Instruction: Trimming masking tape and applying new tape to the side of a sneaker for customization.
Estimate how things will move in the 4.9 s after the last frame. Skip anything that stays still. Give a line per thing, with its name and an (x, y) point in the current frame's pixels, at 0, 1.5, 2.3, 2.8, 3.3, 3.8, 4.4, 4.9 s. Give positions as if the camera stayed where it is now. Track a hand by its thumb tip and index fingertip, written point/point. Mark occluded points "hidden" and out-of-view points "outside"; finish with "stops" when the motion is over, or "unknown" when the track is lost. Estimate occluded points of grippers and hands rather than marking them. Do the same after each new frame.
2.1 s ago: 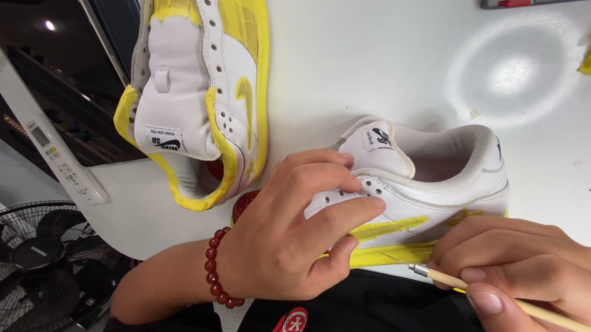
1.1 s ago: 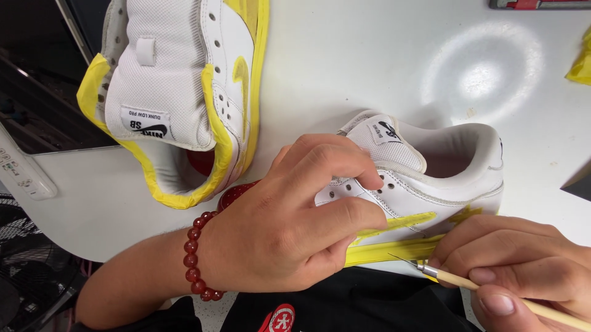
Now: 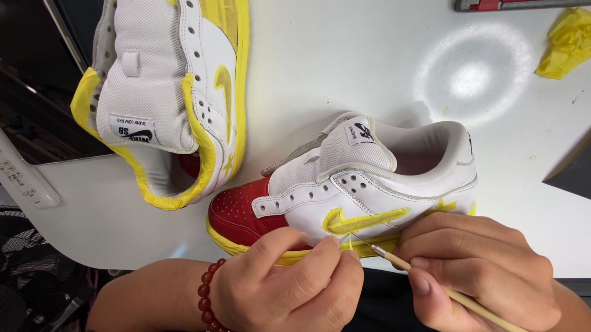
white sneaker with red toe cap: (351, 196) outside (350, 247) (334, 244) outside outside outside outside
craft knife with wooden handle: (439, 289) outside outside outside outside outside outside hidden
left hand: (338, 258)/(346, 256) outside (342, 255)/(359, 176) (329, 275)/(332, 154) outside/(20, 258) outside outside outside
right hand: (408, 269)/(427, 268) outside outside (568, 81)/(567, 65) (569, 72)/(560, 51) outside unknown

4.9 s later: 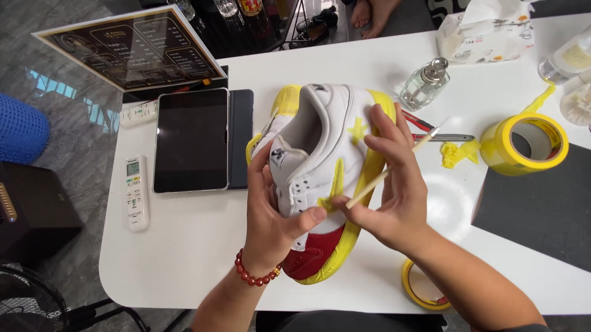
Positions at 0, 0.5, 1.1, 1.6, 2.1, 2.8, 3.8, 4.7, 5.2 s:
white sneaker with red toe cap: (328, 180) (348, 142) (348, 126) (347, 123) (348, 133) (371, 133) (359, 130) (367, 145) (349, 174)
craft knife with wooden handle: (395, 166) (416, 148) (423, 150) (423, 148) (428, 145) (460, 149) (432, 143) (454, 131) (449, 143)
left hand: (322, 209)/(276, 140) (333, 184)/(284, 120) (350, 188)/(287, 134) (350, 185)/(285, 133) (322, 161)/(278, 114) (343, 183)/(299, 126) (339, 172)/(289, 124) (346, 182)/(306, 129) (322, 181)/(304, 129)
right hand: (340, 199)/(367, 142) (353, 179)/(397, 148) (361, 163)/(406, 153) (363, 160)/(406, 154) (369, 169)/(407, 152) (389, 169)/(432, 155) (383, 164)/(416, 159) (388, 146)/(430, 141) (384, 158)/(428, 144)

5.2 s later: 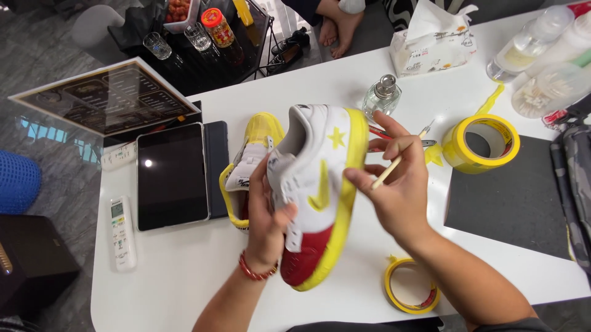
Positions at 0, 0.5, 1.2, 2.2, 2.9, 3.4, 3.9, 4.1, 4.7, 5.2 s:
white sneaker with red toe cap: (319, 194) (311, 220) (328, 225) (328, 239) (329, 226) (350, 246) (337, 225) stops
craft knife with wooden handle: (403, 155) (383, 187) (407, 179) (418, 186) (424, 210) stops
narrow yellow masking tape roll: (412, 286) (412, 286) (412, 286) (412, 286) (413, 279) (397, 262) (383, 297) (379, 302) outside outside
left hand: (293, 205)/(272, 154) (298, 234)/(271, 180) (303, 233)/(301, 188) (303, 218)/(338, 213) (314, 219)/(307, 193) (338, 242)/(303, 205) (355, 265)/(352, 244) (359, 261)/(357, 254) (345, 303)/(337, 298) (342, 277)/(334, 273)
right hand: (348, 174)/(387, 156) (359, 197)/(358, 172) (384, 181)/(376, 158) (411, 177)/(394, 166) (409, 270)/(401, 249) (409, 246)/(407, 232) (375, 266)/(365, 249) (376, 272)/(371, 249) (372, 325)/(376, 311) outside

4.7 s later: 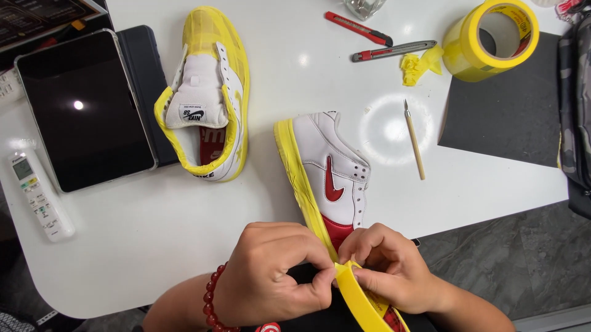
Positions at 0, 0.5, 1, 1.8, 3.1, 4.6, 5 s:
narrow yellow masking tape roll: (371, 302) (369, 309) (340, 297) (316, 243) (311, 225) stops
left hand: (330, 269)/(319, 267) (324, 238)/(313, 236) (330, 208)/(315, 206) (323, 159)/(314, 158) stops
right hand: (358, 274)/(361, 259) (369, 285)/(349, 285) (358, 324)/(354, 299) (300, 275)/(327, 273) (290, 261)/(321, 263) stops

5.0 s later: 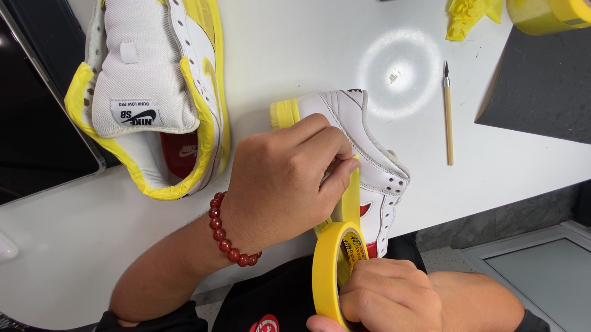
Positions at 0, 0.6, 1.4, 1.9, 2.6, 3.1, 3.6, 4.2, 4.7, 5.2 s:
narrow yellow masking tape roll: (340, 276) (342, 277) (345, 277) (361, 282) (367, 276) (351, 270) (346, 259) (343, 258) (339, 259) (338, 262)
right hand: (306, 320)/(354, 315) (307, 321)/(353, 315) (310, 317)/(357, 313) (347, 323)/(384, 257) (348, 293)/(362, 287) (352, 278)/(371, 289) (344, 273)/(380, 293) (336, 271)/(361, 290) stops

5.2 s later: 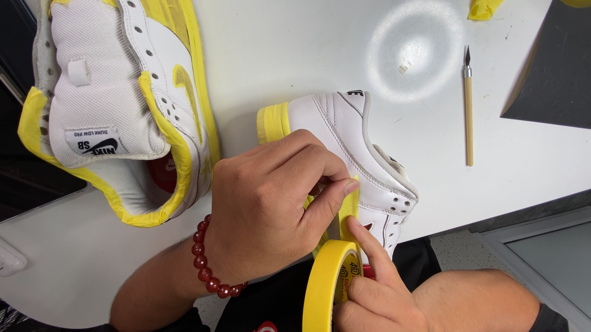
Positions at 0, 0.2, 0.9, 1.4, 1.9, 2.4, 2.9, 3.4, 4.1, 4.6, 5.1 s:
narrow yellow masking tape roll: (332, 294) (331, 295) (331, 297) (329, 296) (326, 295) (332, 298) (331, 303) (330, 305) (333, 304) (333, 309) (338, 306)
left hand: (352, 180)/(330, 182) (354, 181)/(332, 184) (353, 177)/(333, 185) (353, 179)/(333, 184) (358, 190)/(339, 179) (357, 196)/(341, 180) (359, 216)/(338, 179) (361, 181)/(338, 170) (361, 180)/(339, 170) (355, 204)/(353, 182) (349, 217)/(362, 209)
right hand: (333, 296)/(356, 316) (333, 294)/(354, 317) (336, 294)/(362, 320) (329, 299)/(357, 320) (323, 300)/(354, 318) (334, 305)/(362, 323) (328, 311)/(361, 325) (327, 323)/outside (328, 313)/outside (330, 318)/outside (338, 306)/(369, 329)

